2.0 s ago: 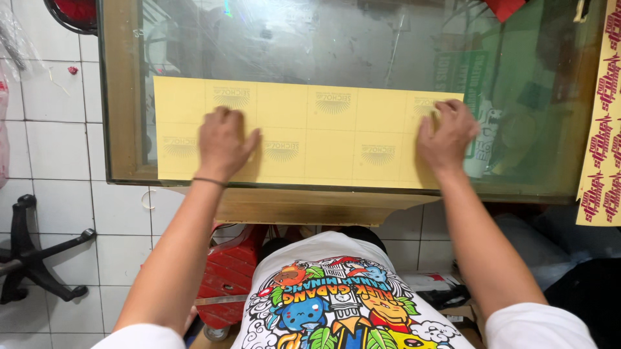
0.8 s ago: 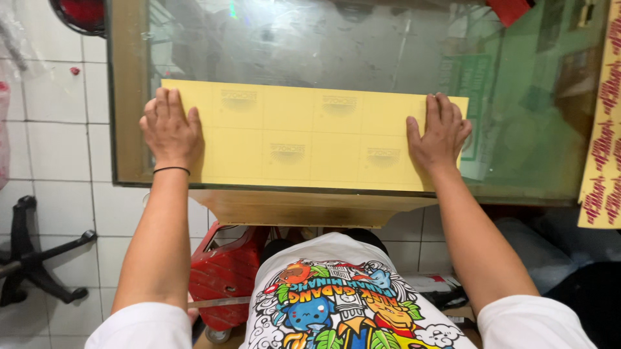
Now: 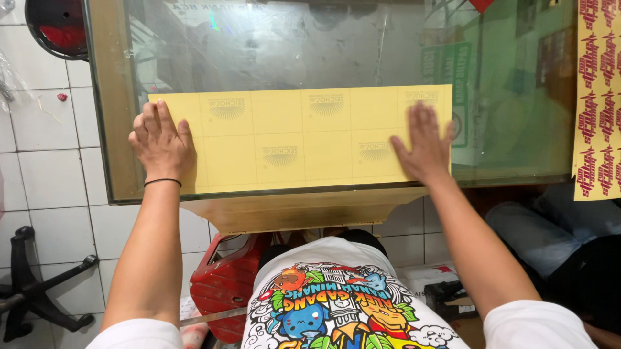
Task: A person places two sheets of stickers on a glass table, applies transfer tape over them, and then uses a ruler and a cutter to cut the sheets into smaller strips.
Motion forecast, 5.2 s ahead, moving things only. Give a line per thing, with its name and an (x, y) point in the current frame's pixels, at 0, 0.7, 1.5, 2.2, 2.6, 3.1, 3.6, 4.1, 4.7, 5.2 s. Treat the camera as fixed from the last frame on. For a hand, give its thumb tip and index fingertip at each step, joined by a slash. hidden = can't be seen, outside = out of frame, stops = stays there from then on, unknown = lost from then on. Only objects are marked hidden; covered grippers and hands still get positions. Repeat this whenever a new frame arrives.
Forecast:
yellow sticker sheet with red lettering: (600, 82) (600, 82) (600, 82) (600, 82) outside outside outside outside (596, 129) (563, 157)
left hand: (186, 127)/(162, 110) (245, 201)/(246, 193) (223, 171)/(210, 153) (249, 160)/(232, 146) (255, 150)/(234, 145) (385, 149)/(375, 122) (492, 175)/(484, 157) (514, 137)/(502, 145) (468, 155)/(462, 162) (447, 170)/(443, 179)
right hand: (389, 139)/(408, 114) (379, 197)/(379, 180) (462, 172)/(475, 164) (583, 125)/(614, 118) (580, 117)/(611, 111) (598, 136)/(620, 127) (528, 148)/(555, 145) (528, 109)/(549, 92) (553, 126)/(561, 110) (510, 208)/(518, 198)

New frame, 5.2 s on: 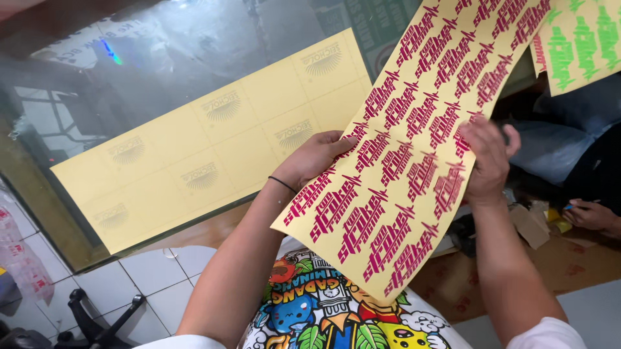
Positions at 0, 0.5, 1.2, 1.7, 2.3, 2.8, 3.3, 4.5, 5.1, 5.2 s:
yellow sticker sheet with red lettering: (427, 111) (334, 156) (215, 202) (219, 170) (217, 147) (164, 103) (149, 59) (139, 43) (146, 41) (147, 40)
left hand: (356, 144)/(363, 150) (295, 309)/(262, 216) (133, 298)/(138, 261) (40, 252)/(40, 239) (80, 238)/(81, 230) (10, 206)/outside outside outside/(1, 126) (6, 116)/(9, 126) (6, 116)/(9, 126)
right hand: (454, 152)/(461, 138) (392, 170)/(383, 157) (388, 178)/(349, 158) (474, 20)/(449, 17) (405, 1)/outside (375, 2)/outside outside outside outside outside

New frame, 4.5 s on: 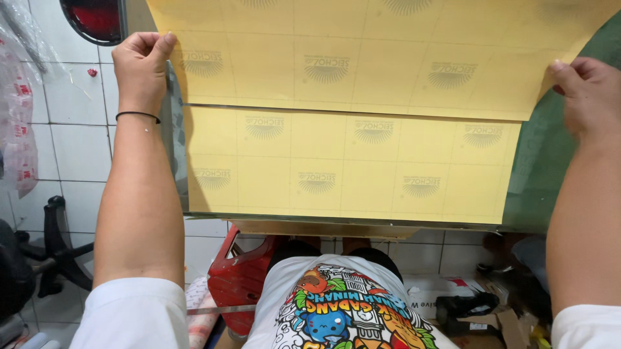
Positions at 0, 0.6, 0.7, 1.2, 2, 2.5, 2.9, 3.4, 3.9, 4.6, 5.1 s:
left hand: (177, 36)/(169, 45) (178, 38)/(172, 46) (178, 38)/(171, 46) (179, 39)/(173, 46) (182, 42)/(177, 50) (187, 44)/(179, 53) (190, 46)/(183, 52) (197, 52)/(185, 51) (198, 55)/(184, 33) (369, 26)/outside (365, 29)/(369, 0)
right hand: (553, 62)/(554, 75) (545, 65)/(548, 79) (544, 65)/(547, 80) (542, 64)/(543, 74) (542, 63)/(544, 70) (537, 68)/(543, 75) (531, 70)/(539, 74) (522, 75)/(537, 71) (520, 74)/(540, 60) (407, 37)/outside (394, 31)/(400, 1)

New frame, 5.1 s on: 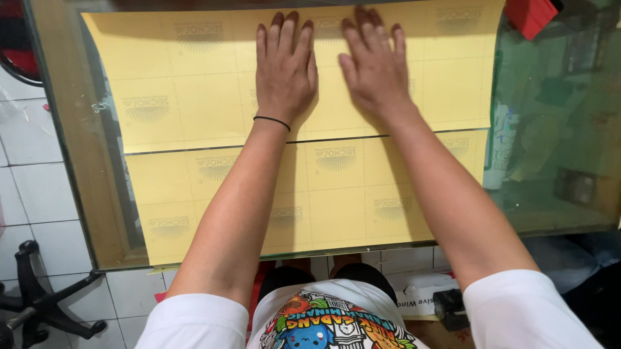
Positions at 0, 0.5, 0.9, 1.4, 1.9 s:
left hand: (313, 58)/(312, 28) (313, 59)/(311, 28) (372, 77)/(370, 39) (163, 70)/(125, 34) (163, 71)/(128, 35)
right hand: (343, 58)/(346, 25) (444, 42)/(471, 10) (395, 59)/(412, 21) (397, 61)/(415, 24) (372, 105)/(385, 67)

